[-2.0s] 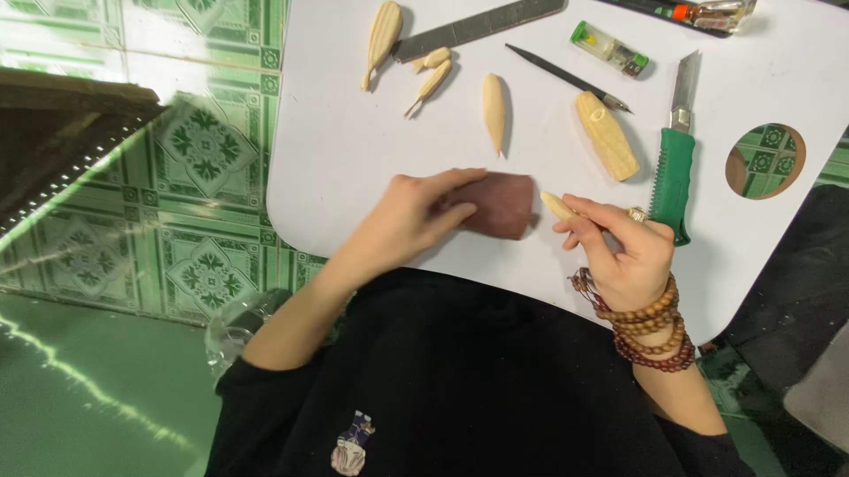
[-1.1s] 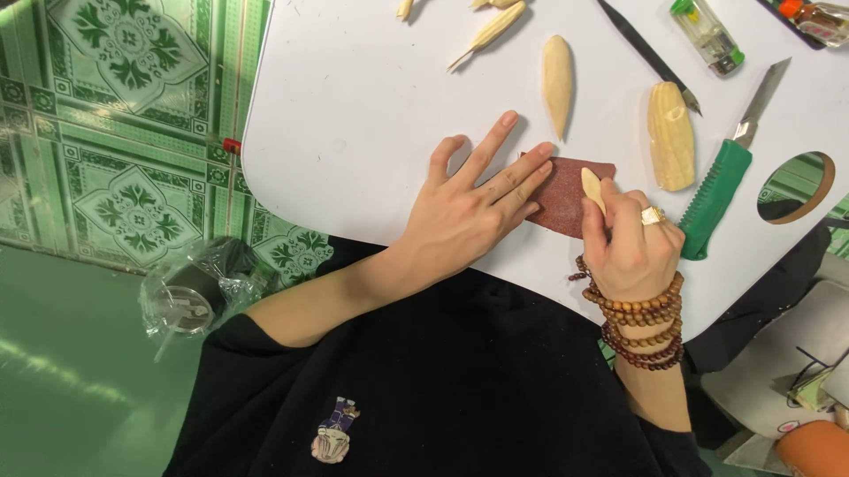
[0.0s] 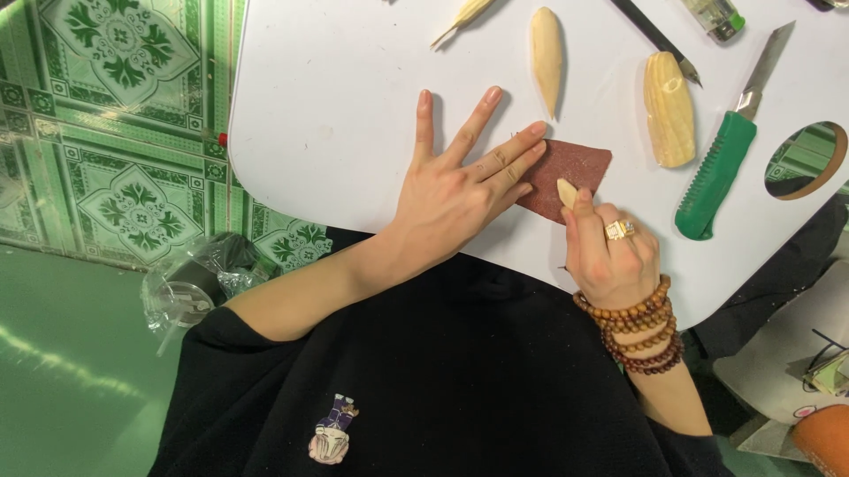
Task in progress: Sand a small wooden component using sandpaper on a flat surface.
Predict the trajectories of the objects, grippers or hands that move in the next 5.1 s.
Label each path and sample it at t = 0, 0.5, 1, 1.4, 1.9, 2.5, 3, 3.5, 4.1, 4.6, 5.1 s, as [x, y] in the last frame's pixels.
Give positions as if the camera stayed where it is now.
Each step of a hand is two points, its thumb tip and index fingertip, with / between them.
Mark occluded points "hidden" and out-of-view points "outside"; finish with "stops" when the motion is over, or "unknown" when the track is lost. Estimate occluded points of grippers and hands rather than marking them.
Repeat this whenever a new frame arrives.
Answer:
small pointed wooden piece: [568, 193] [557, 212] [612, 216] [625, 217] [624, 211] [600, 186] [587, 182] [577, 186] [582, 171] [570, 183] [552, 180]
right hand: [565, 210]/[583, 190] [559, 226]/[573, 208] [622, 225]/[602, 225] [634, 228]/[596, 218] [631, 220]/[598, 215] [596, 193]/[616, 190] [583, 193]/[597, 168] [576, 196]/[588, 176] [580, 185]/[592, 169] [575, 187]/[580, 175] [558, 179]/[562, 169]

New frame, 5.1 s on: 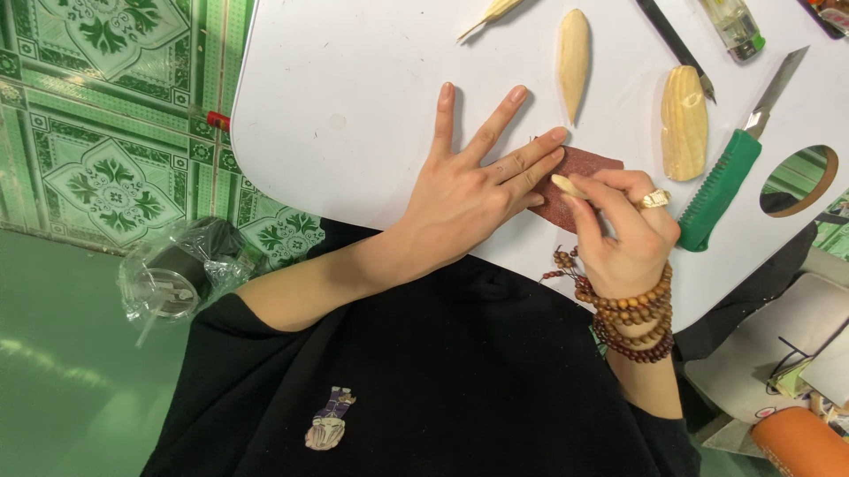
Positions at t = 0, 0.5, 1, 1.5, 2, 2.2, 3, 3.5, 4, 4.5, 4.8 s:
small pointed wooden piece: [566, 186] [555, 185] [578, 193] [572, 184] [572, 189] [576, 187] [564, 203] [529, 182] [539, 188] [544, 188] [519, 179]
reddish-brown sandpaper piece: [574, 187] [571, 184] [577, 192] [573, 191] [569, 188] [572, 187] [543, 193] [531, 184] [544, 188] [543, 187] [539, 183]
left hand: [549, 195]/[569, 146] [547, 198]/[567, 146] [547, 202]/[569, 150] [546, 200]/[568, 152] [543, 201]/[565, 152] [545, 197]/[566, 148] [510, 201]/[529, 153] [506, 200]/[536, 129] [506, 193]/[532, 128] [507, 190]/[530, 126] [519, 195]/[534, 127]
right hand: [572, 185]/[578, 175] [564, 183]/[561, 176] [582, 198]/[584, 183] [575, 184]/[579, 200] [571, 196]/[576, 204] [577, 195]/[579, 191] [576, 211]/[580, 202] [539, 193]/[541, 188] [551, 194]/[562, 206] [552, 196]/[571, 206] [532, 184]/[548, 194]

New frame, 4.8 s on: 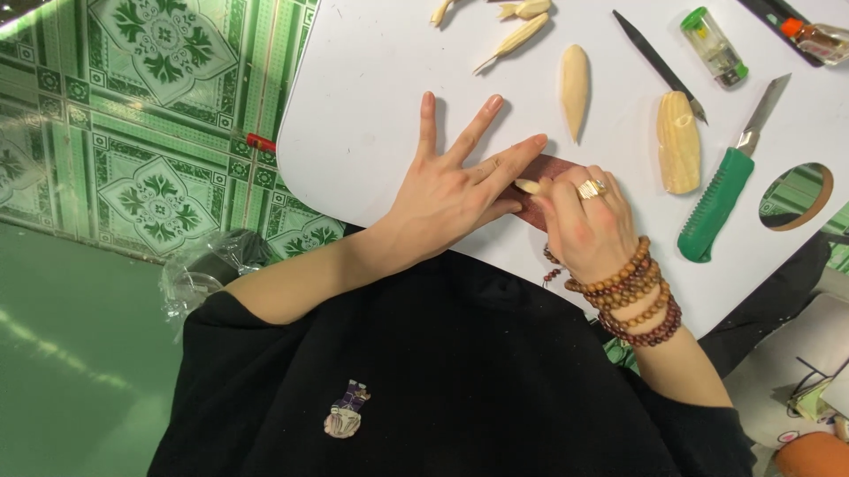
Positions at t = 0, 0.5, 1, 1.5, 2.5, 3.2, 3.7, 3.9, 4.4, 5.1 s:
small pointed wooden piece: [529, 187] [547, 194] [612, 211] [615, 222] [546, 174] [573, 191] [573, 188] [573, 190] [578, 189] [610, 208]
left hand: [529, 202]/[542, 138] [525, 207]/[542, 137] [526, 204]/[541, 135] [527, 201]/[541, 134] [526, 197]/[544, 143] [529, 445]/[504, 433] [558, 463]/[574, 465] [565, 467]/[581, 462] [582, 359]/[607, 343] [530, 191]/[554, 162]
right hand: [540, 190]/[556, 201] [561, 193]/[572, 209] [611, 217]/[602, 210] [616, 233]/[604, 223] [552, 178]/[553, 164] [576, 195]/[579, 177] [576, 189]/[580, 172] [578, 190]/[580, 175] [577, 195]/[582, 175] [627, 210]/[595, 187]

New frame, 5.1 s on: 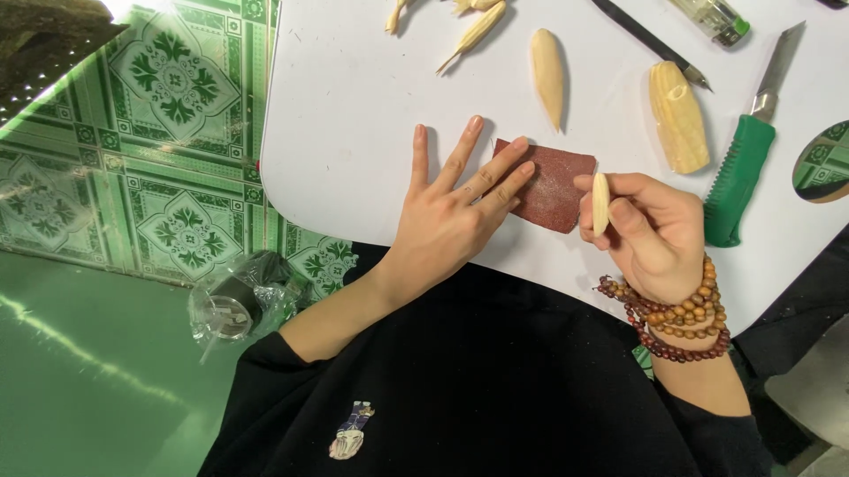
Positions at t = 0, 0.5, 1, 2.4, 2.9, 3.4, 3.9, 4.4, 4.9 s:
small pointed wooden piece: [600, 203] [546, 168] [541, 164] [551, 175] [562, 194] [557, 195] [555, 190] [601, 216] [584, 217]
right hand: [615, 204]/[583, 181] [549, 177]/[556, 154] [545, 173]/[549, 148] [554, 191]/[558, 163] [569, 204]/[568, 184] [592, 209]/[564, 186] [586, 202]/[557, 180] [613, 225]/[598, 198] [605, 212]/[591, 204]

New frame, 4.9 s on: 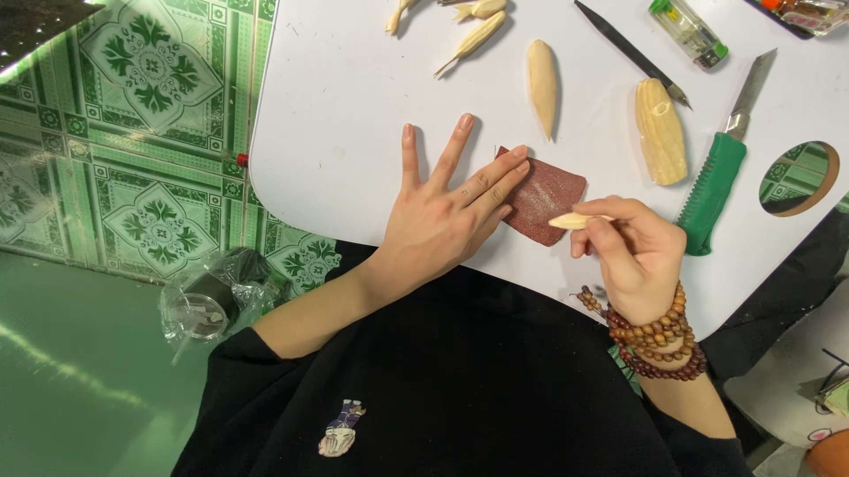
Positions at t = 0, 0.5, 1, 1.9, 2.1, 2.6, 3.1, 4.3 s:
small pointed wooden piece: [570, 221] [558, 196] [573, 208] [567, 208] [556, 191] [540, 177] [541, 179] [553, 175]
right hand: [590, 218]/[577, 209] [552, 194]/[565, 174] [577, 215]/[575, 193] [574, 220]/[583, 217] [562, 198]/[572, 191] [541, 187]/[551, 167] [535, 190]/[552, 177] [549, 186]/[563, 168]

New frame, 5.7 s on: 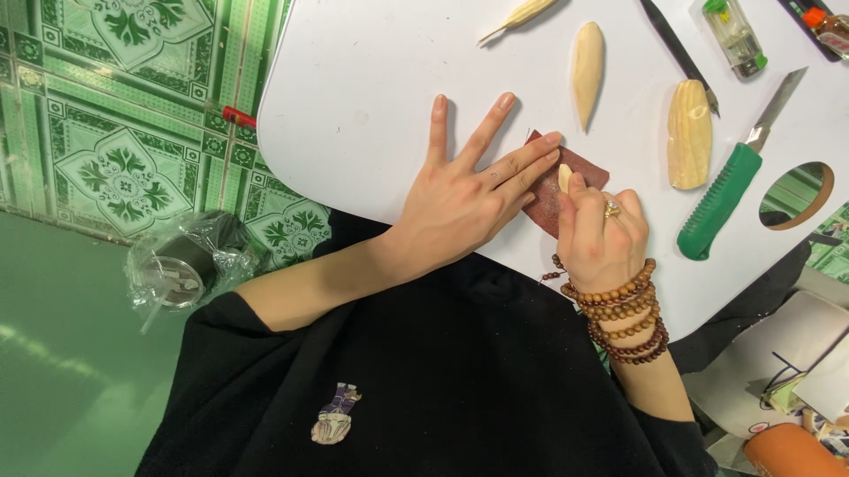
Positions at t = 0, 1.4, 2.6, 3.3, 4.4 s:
right hand: [559, 191]/[575, 178] [571, 205]/[585, 195] [557, 188]/[567, 160] [564, 194]/[570, 170] [562, 207]/[568, 177]

